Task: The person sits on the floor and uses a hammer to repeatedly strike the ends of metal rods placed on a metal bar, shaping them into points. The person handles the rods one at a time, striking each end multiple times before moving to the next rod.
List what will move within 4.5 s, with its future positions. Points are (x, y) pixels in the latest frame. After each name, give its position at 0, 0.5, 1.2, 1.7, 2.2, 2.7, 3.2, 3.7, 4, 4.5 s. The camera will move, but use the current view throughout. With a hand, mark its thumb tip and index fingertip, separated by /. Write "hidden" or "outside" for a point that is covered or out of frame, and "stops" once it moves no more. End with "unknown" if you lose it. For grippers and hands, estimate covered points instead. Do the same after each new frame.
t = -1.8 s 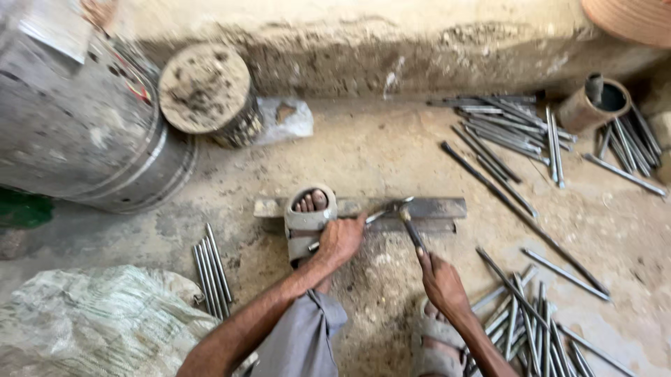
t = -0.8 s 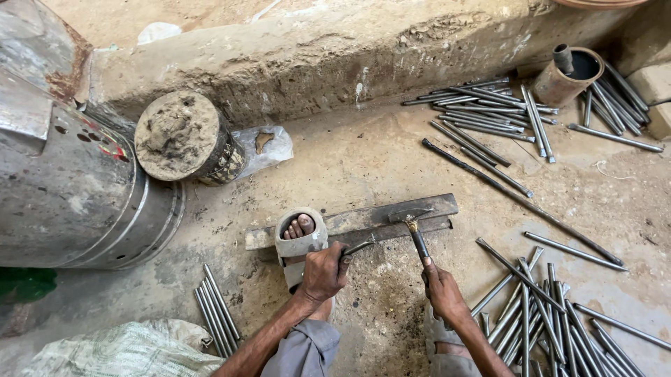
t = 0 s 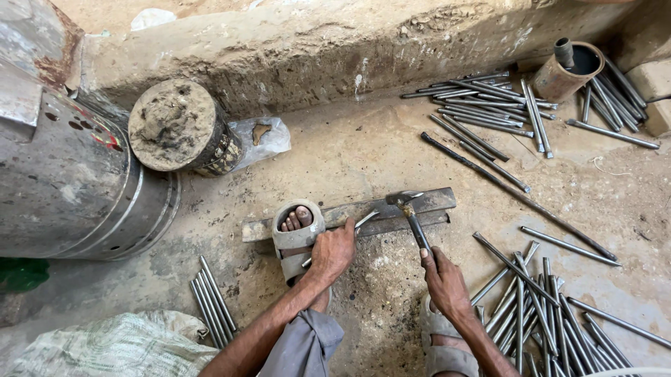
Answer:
hammer: (415, 226) (413, 211) (437, 207) (404, 233) (423, 229) (419, 231) (419, 232) (425, 232) (416, 234) (418, 236)
metal rod with flattened tip: (342, 238) (343, 235) (341, 238) (341, 238) (345, 242) (334, 254) (342, 239) (360, 253) stops
left hand: (347, 233)/(345, 227) (349, 230)/(348, 225) (350, 230)/(349, 226) (350, 229)/(348, 221) (357, 236)/(354, 233) (346, 247)/(340, 246) (354, 233)/(347, 234) (369, 243)/(364, 239) (375, 246)/(367, 230) (373, 239)/(368, 234)
right hand: (424, 255)/(423, 262) (429, 243)/(428, 247) (445, 246)/(441, 245) (416, 254)/(422, 252) (433, 254)/(428, 272) (428, 253)/(423, 272) (427, 254)/(422, 272) (434, 258)/(432, 267) (429, 262)/(433, 264) (429, 264)/(434, 265)

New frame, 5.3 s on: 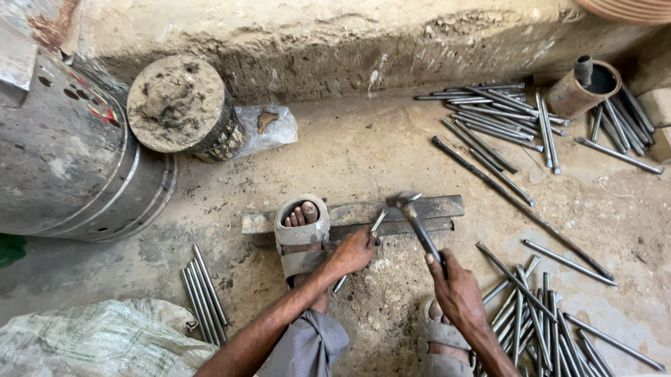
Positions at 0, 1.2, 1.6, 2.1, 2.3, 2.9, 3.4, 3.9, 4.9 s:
hammer: (419, 229) (422, 239) (425, 242) (439, 243) (435, 244) (425, 231) (441, 231) (443, 233) (432, 253)
metal rod with flattened tip: (361, 249) (356, 270) (363, 256) (361, 241) (361, 242) (363, 240) stops
left hand: (373, 238)/(369, 238) (372, 255)/(381, 267) (365, 252)/(371, 263) (364, 241)/(361, 232) (359, 243)/(360, 239) (364, 241)/(360, 232) (364, 243)/(365, 246) (362, 242)/(363, 242) (368, 248)/(360, 231)
right hand: (433, 260)/(436, 262) (426, 268)/(433, 265) (431, 271)/(433, 271) (442, 273)/(442, 274) (440, 274)/(443, 273) (438, 265)/(439, 267) (450, 265)/(450, 271) (450, 266)/(450, 267) (442, 282)/(443, 283)

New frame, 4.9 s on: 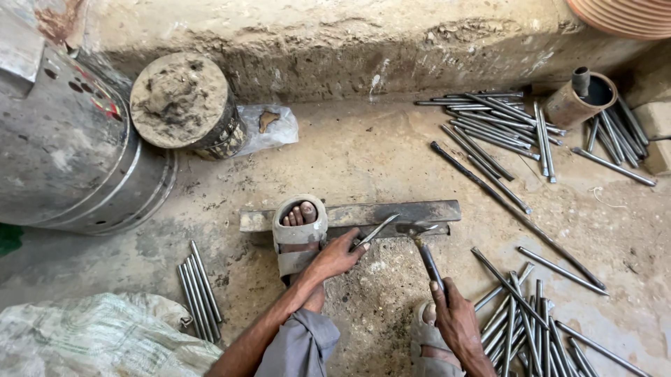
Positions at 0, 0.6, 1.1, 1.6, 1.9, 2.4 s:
hammer: (427, 257) (423, 243) (425, 240) (411, 245) (411, 249) (429, 270)
right hand: (436, 286)/(437, 287) (436, 272)/(440, 273) (434, 268)/(437, 272) (423, 278)/(426, 281) (423, 278)/(426, 281) (439, 295)/(438, 304)

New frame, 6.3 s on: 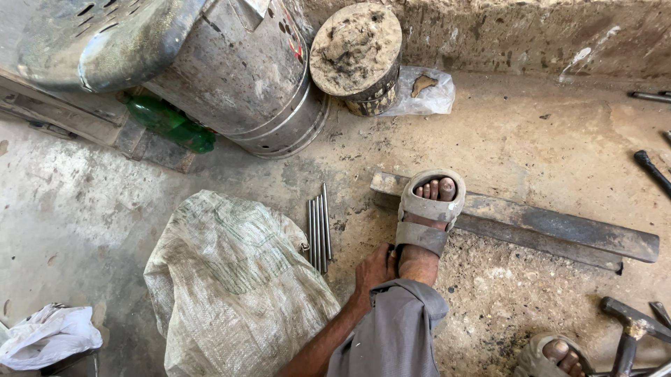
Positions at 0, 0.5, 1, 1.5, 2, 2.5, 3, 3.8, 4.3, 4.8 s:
hammer: hidden hidden (627, 343) (626, 343) (620, 345) (623, 344) (621, 345) (610, 347) (600, 343) (600, 343)
bunch of metal rods: (319, 228) (319, 228) (317, 222) (317, 225) (326, 225) (325, 224) (326, 223) (472, 207) (495, 279) (477, 268)
left hand: (393, 253)/(390, 251) (384, 252)/(386, 249) (329, 232)/(310, 223) (328, 230)/(310, 215) (337, 229)/(310, 217) (340, 233)/(313, 222) (338, 232)/(312, 213) (464, 227)/(459, 206) (509, 288)/(512, 262) (487, 244)/(483, 237)

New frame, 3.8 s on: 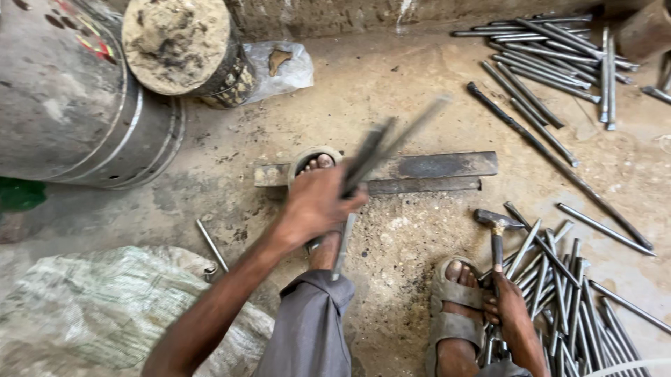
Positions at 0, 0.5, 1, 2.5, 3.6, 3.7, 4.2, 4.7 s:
hammer: (497, 244) (490, 244) stops
bunch of metal rods: (354, 176) (404, 226) (388, 224) stops
metal rod: hidden hidden (413, 180) (395, 182) (404, 183) (403, 182) (408, 182) (405, 176)
left hand: (359, 194)/(349, 175) (417, 228)/(413, 205) (388, 199)/(383, 193) (373, 204)/(365, 189) (384, 207)/(392, 208) (386, 205)/(393, 205) (388, 204)/(395, 204) (388, 212)/(384, 192)
right hand: (498, 273)/(489, 285) (491, 268)/(479, 284) (490, 270)/(478, 284) (481, 269)/(470, 283) stops

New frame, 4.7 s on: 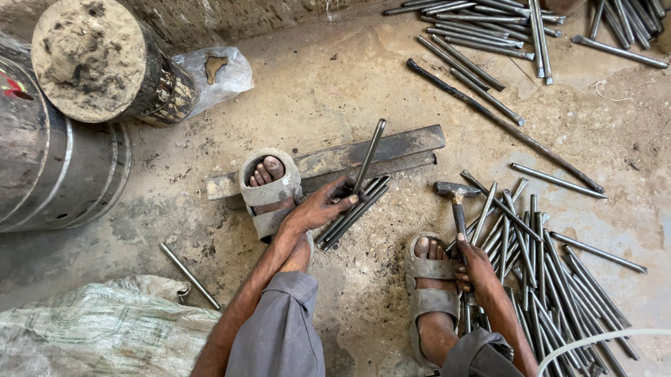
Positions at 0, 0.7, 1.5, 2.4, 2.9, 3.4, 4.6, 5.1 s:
metal rod: (368, 162) (362, 155) (333, 195) (338, 193) (349, 193) (347, 192) (357, 204) (356, 200)
left hand: (356, 200)/(351, 182) (350, 194)/(350, 183) (346, 191)/(353, 184) (348, 182)/(344, 160) (352, 189)/(354, 193) (353, 192)/(347, 183) (354, 205)/(354, 201) (354, 201)/(358, 207)

